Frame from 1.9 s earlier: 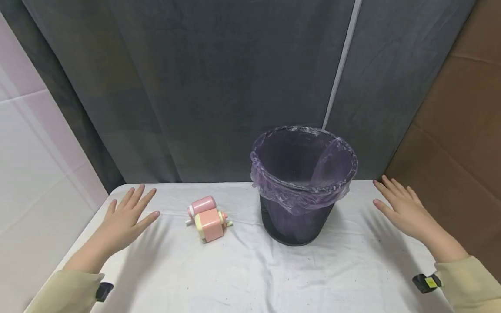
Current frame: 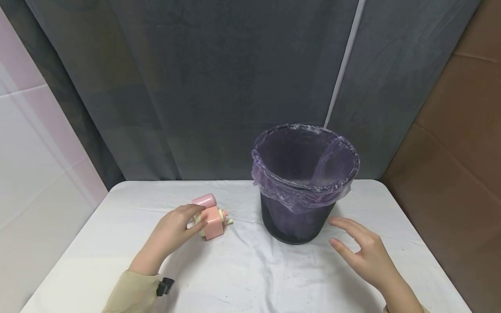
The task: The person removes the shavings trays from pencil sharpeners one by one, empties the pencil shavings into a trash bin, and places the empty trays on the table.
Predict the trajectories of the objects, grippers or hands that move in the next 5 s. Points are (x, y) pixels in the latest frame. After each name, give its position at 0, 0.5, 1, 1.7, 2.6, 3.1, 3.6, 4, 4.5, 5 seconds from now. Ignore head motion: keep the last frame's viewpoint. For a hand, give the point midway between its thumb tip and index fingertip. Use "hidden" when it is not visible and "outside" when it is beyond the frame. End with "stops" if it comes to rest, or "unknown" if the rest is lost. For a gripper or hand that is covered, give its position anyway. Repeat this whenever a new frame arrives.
peach and cream pencil sharpener: (212, 223) (212, 223) (212, 223) (214, 223) (215, 223) (218, 227) (225, 229) (232, 234) (242, 241) (255, 253)
left hand: (196, 215) (201, 213) (205, 215) (206, 218) (204, 220) (208, 222) (213, 227) (220, 233) (231, 241) (242, 252)
right hand: (318, 230) (298, 236) (284, 237) (275, 241) (269, 246) (268, 245) (266, 246) (266, 246) (265, 249) (260, 255)

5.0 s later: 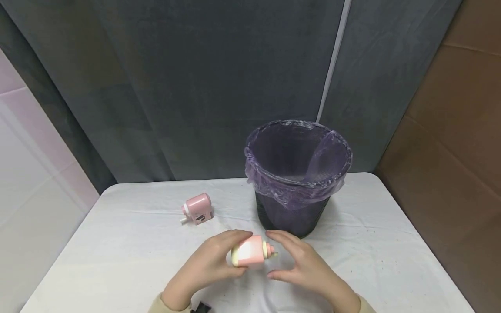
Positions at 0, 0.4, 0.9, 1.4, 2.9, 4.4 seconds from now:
peach and cream pencil sharpener: (250, 251) (256, 256) (259, 260) (264, 258) (274, 258) (275, 258)
left hand: (238, 251) (243, 256) (248, 259) (247, 255) (249, 262) (247, 262)
right hand: (256, 253) (255, 256) (255, 260) (261, 259) (270, 260) (268, 261)

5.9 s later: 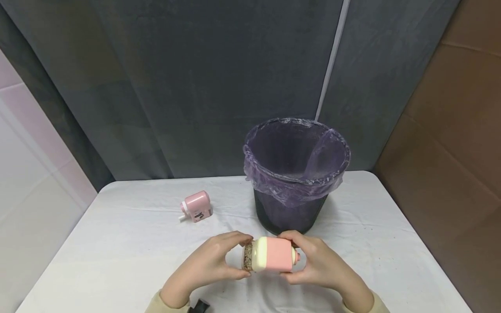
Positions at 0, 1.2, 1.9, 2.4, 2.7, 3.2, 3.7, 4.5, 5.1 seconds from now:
peach and cream pencil sharpener: (276, 254) (281, 249) (279, 260) (283, 266) (285, 270) stops
translucent pink shavings tray: (248, 256) (243, 243) (238, 238) (238, 238) (238, 237) (238, 237) (241, 234) (235, 224) (228, 212)
left hand: (241, 256) (226, 242) (221, 239) (220, 239) (220, 238) (221, 238) (223, 236) (217, 226) (211, 217)
right hand: (268, 256) (274, 252) (272, 259) (276, 266) (277, 270) (276, 271) (281, 267) (314, 217) (331, 190)

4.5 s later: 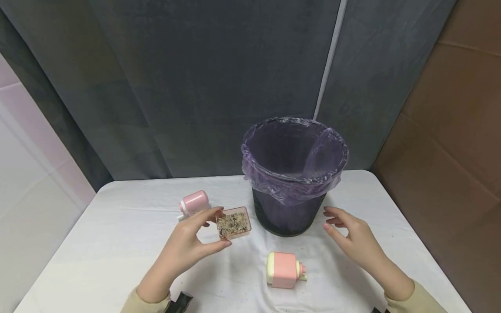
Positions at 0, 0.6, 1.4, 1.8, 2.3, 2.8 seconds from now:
translucent pink shavings tray: (233, 223) (227, 211) (230, 197) (230, 189) (233, 181) (238, 171)
left hand: (216, 226) (209, 216) (212, 200) (213, 193) (216, 185) (220, 174)
right hand: (312, 216) (329, 189) (332, 158) (329, 153) (325, 153) (324, 154)

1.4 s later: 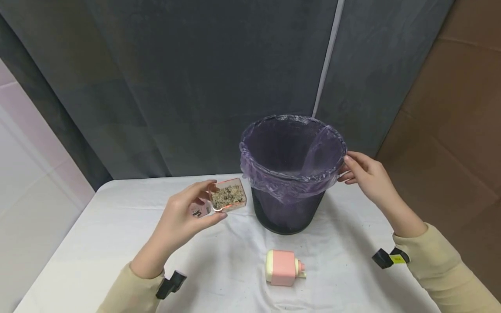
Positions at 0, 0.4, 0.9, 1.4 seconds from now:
translucent pink shavings tray: (228, 196) (228, 188) (232, 180) (236, 169)
left hand: (210, 199) (211, 192) (214, 184) (218, 172)

